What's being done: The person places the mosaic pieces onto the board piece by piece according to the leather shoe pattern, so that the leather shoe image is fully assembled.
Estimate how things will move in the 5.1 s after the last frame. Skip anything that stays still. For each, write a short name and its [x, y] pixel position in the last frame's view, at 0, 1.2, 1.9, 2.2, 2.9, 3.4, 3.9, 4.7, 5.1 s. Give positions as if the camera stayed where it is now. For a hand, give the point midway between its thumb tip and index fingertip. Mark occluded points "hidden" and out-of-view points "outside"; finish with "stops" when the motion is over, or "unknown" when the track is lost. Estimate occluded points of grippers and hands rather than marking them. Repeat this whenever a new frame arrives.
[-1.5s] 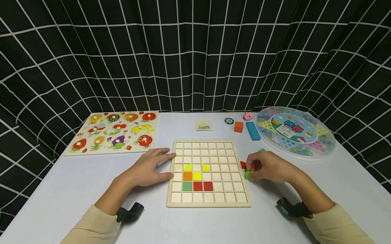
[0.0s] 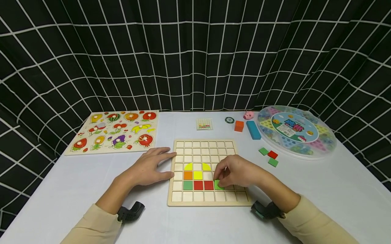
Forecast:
green square tile: [273, 162] [273, 162] [273, 162] [272, 162] [260, 162] [236, 174] [229, 184] stops
right hand: [220, 184] [238, 171] [272, 160] [276, 163] [263, 162] [239, 172] [230, 183] [231, 184] [236, 180]

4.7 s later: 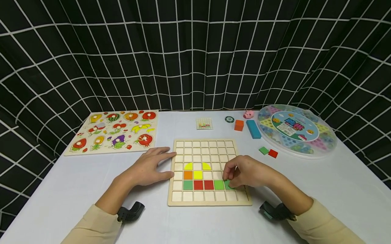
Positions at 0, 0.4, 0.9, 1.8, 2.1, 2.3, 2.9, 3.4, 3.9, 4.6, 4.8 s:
green square tile: [264, 150] [264, 150] [264, 151] [263, 151] [262, 152] [258, 153] [239, 154] [214, 166] [208, 175] stops
right hand: [231, 184] [236, 179] [255, 162] [266, 152] [264, 154] [260, 155] [242, 153] [216, 165] [210, 174] [219, 168] [232, 162]

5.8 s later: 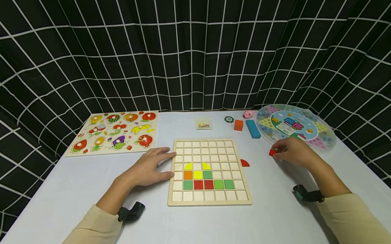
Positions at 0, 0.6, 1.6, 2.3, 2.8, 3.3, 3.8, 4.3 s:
red square tile: [272, 152] [264, 151] [218, 175] stops
red quarter-circle tile: [244, 163] [244, 163] hidden hidden hidden [244, 163] [244, 160] [232, 165]
right hand: [276, 154] [266, 149] [220, 171] [220, 173] [241, 161] [245, 163] [245, 162] [234, 164]

